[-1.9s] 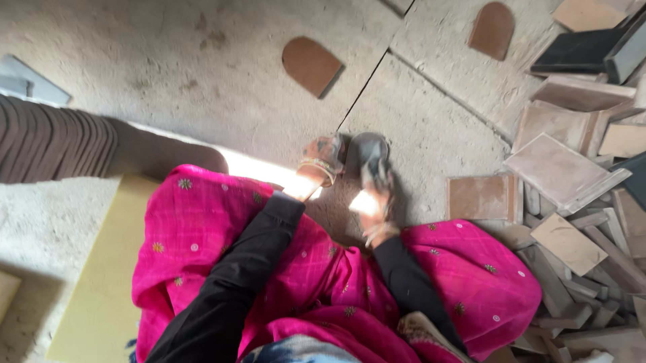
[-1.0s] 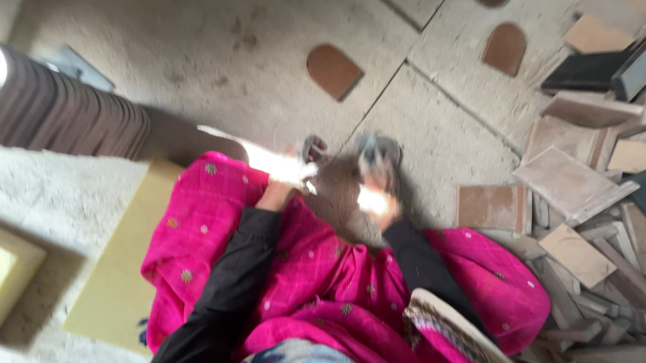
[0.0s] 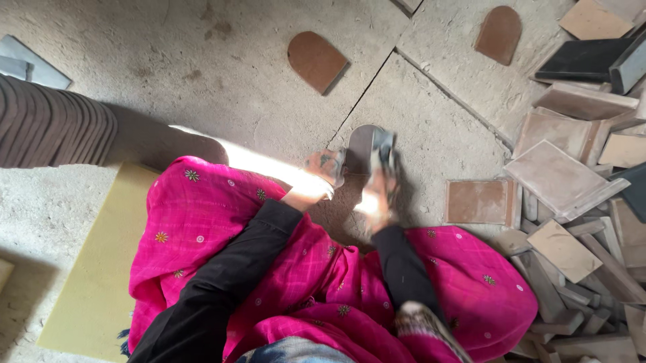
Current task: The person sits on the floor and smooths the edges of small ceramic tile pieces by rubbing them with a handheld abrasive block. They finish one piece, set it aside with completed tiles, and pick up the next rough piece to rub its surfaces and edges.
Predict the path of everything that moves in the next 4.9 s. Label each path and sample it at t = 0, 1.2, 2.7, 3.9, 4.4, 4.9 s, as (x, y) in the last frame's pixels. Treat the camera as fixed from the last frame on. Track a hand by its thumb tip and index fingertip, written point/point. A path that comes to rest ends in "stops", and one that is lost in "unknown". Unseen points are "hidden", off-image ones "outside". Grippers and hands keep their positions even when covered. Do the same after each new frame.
grey-brown arched tile: (364, 149) (374, 142) (325, 143) (320, 138) (335, 132) (335, 133)
grey abrasive block: (383, 147) (353, 137) (375, 156) (328, 112) (311, 118) (317, 117)
left hand: (342, 181)/(339, 163) (332, 187)/(326, 170) (309, 155)/(304, 139) (281, 104)/(345, 95) (277, 102)/(348, 97) (286, 101)/(351, 100)
right hand: (369, 185)/(374, 159) (360, 175)/(354, 152) (382, 186)/(380, 181) (321, 161)/(316, 140) (320, 180)/(311, 168) (320, 177)/(313, 165)

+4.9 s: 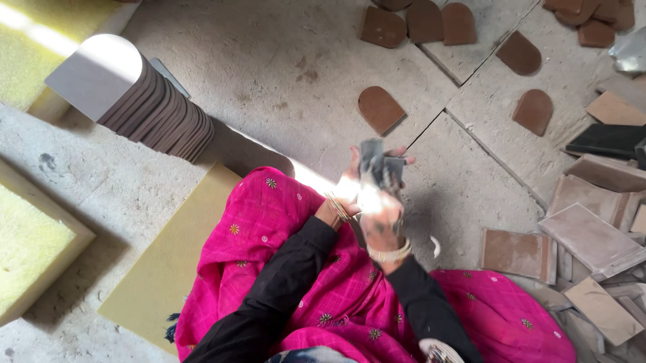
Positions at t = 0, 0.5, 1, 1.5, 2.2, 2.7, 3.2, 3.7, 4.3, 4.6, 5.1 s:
grey-brown arched tile: (389, 171) (367, 164) (367, 159) (371, 159) (381, 168) (383, 170) (392, 179) (385, 176) (388, 184) (391, 178) (398, 188)
grey abrasive block: (371, 157) (368, 167) (378, 159) (382, 180) (377, 182) (376, 187) (384, 170) (388, 179) (395, 157) (405, 186) (420, 206)
left hand: (348, 140)/(404, 147) (326, 143)/(387, 132) (329, 141)/(378, 125) (340, 139)/(380, 127) (347, 142)/(387, 138) (347, 141)/(397, 142) (353, 146)/(406, 151) (355, 147)/(403, 147) (360, 148)/(408, 148) (366, 153)/(400, 140) (399, 181)/(403, 163)
right hand: (365, 210)/(361, 198) (366, 203)/(364, 188) (370, 210)/(370, 192) (394, 200)/(392, 182) (381, 220)/(375, 204) (384, 222)/(378, 204) (387, 210)/(382, 189) (386, 209)/(387, 189) (389, 202)/(388, 178) (397, 210)/(396, 191) (426, 229)/(428, 215)

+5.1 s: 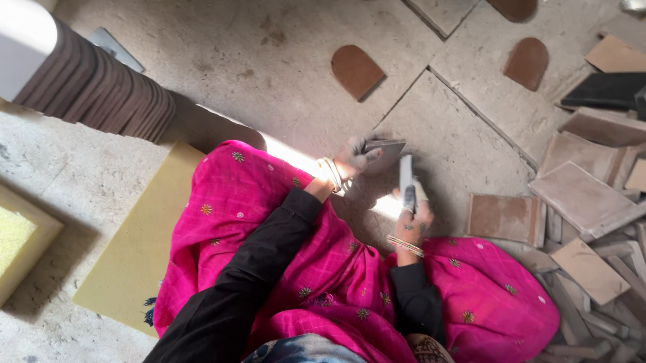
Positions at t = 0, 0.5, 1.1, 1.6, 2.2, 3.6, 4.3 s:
grey-brown arched tile: (383, 156) (389, 170) (400, 174) (391, 174) (394, 175) (382, 181) (364, 175)
grey abrasive block: (406, 173) (399, 162) (384, 165) (411, 156) (383, 175) (393, 172) (386, 165)
left hand: (382, 149)/(387, 129) (386, 182)/(384, 170) (383, 195)/(388, 184) (379, 194)/(389, 185) (380, 195)/(392, 178) (370, 191)/(384, 185) (357, 186)/(356, 184)
right hand: (412, 197)/(414, 182) (406, 195)/(404, 172) (397, 195)/(394, 176) (410, 204)/(410, 187) (385, 224)/(386, 196) (408, 197)/(408, 179) (389, 206)/(387, 187)

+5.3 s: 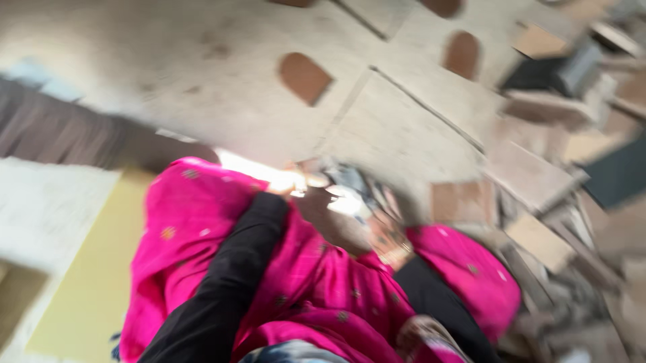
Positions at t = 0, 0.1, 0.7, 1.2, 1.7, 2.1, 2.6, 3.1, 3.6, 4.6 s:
grey-brown arched tile: (323, 177) (333, 174) (353, 167) (344, 173) (346, 172) (352, 170) (360, 171) (344, 191) (340, 183) (349, 174)
grey abrasive block: (342, 177) (353, 182) (422, 174) (349, 168) (357, 151) (370, 148) (380, 155) (352, 166) (352, 163) (327, 182)
left hand: (303, 193)/(306, 181) (308, 191)/(311, 179) (321, 196)/(333, 182) (348, 190)/(347, 181) (347, 178)/(357, 183) (348, 174)/(355, 178) (353, 191)/(352, 177) (344, 199)/(344, 184) (338, 206)/(336, 200) (354, 185)/(349, 170)
right hand: (352, 210)/(345, 189) (356, 212)/(349, 191) (425, 220)/(423, 198) (357, 203)/(352, 180) (363, 199)/(361, 179) (363, 199)/(360, 175) (388, 186)/(384, 169) (359, 203)/(356, 191) (351, 204)/(349, 183) (349, 222)/(338, 197)

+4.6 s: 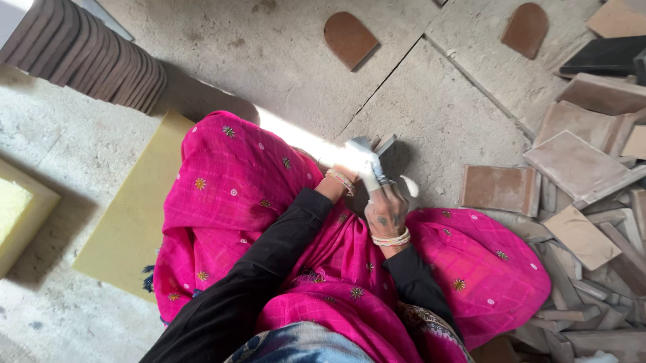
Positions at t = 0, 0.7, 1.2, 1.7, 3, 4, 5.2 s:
grey-brown arched tile: (382, 149) (372, 159) (382, 144) (377, 149) hidden (380, 151) (375, 158)
grey abrasive block: (360, 152) (377, 128) (364, 140) (390, 121) (358, 134) (392, 118) (383, 130)
left hand: (386, 161)/(382, 145) (375, 169)/(374, 154) (375, 164)/(370, 159) (370, 178)/(365, 169) (351, 184)/(355, 162) (373, 165)/(376, 141) (369, 171)/(361, 162)
right hand: (377, 195)/(370, 168) (384, 177)/(383, 166) (385, 173)/(388, 162) (387, 173)/(386, 158) (371, 175)/(367, 162) (395, 159)/(397, 134) (386, 165)/(388, 147)

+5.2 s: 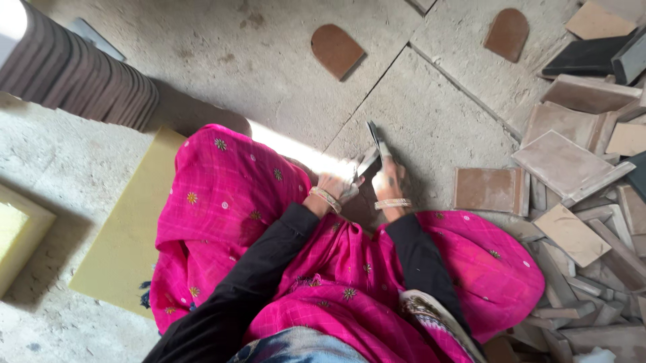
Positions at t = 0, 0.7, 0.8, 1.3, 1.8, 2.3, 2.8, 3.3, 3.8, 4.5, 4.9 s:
grey-brown arched tile: (368, 164) (359, 173) (368, 167) (361, 168) (356, 173) (353, 174) (361, 170) (357, 171) (359, 165) (366, 170) (366, 168)
grey abrasive block: (374, 136) (370, 141) (372, 138) (373, 138) (361, 141) (361, 142) (365, 136) (363, 139) (361, 132) (382, 140) (376, 142)
left hand: (363, 177)/(355, 169) (356, 188)/(354, 189) (359, 181)/(357, 173) (352, 192)/(354, 182) (355, 189)/(347, 189) (351, 189)/(346, 189) (358, 179)/(363, 164) (367, 171)/(361, 163) (352, 191)/(354, 182) (373, 173)/(367, 167) (371, 175)/(363, 171)
right hand: (380, 170)/(381, 153) (375, 179)/(373, 158) (380, 169)/(378, 150) (378, 175)/(375, 155) (375, 181)/(373, 167) (370, 181)/(367, 175) (375, 177)/(373, 171) (368, 184)/(365, 174) (374, 170)/(371, 150) (376, 185)/(379, 161) (382, 171)/(385, 145)

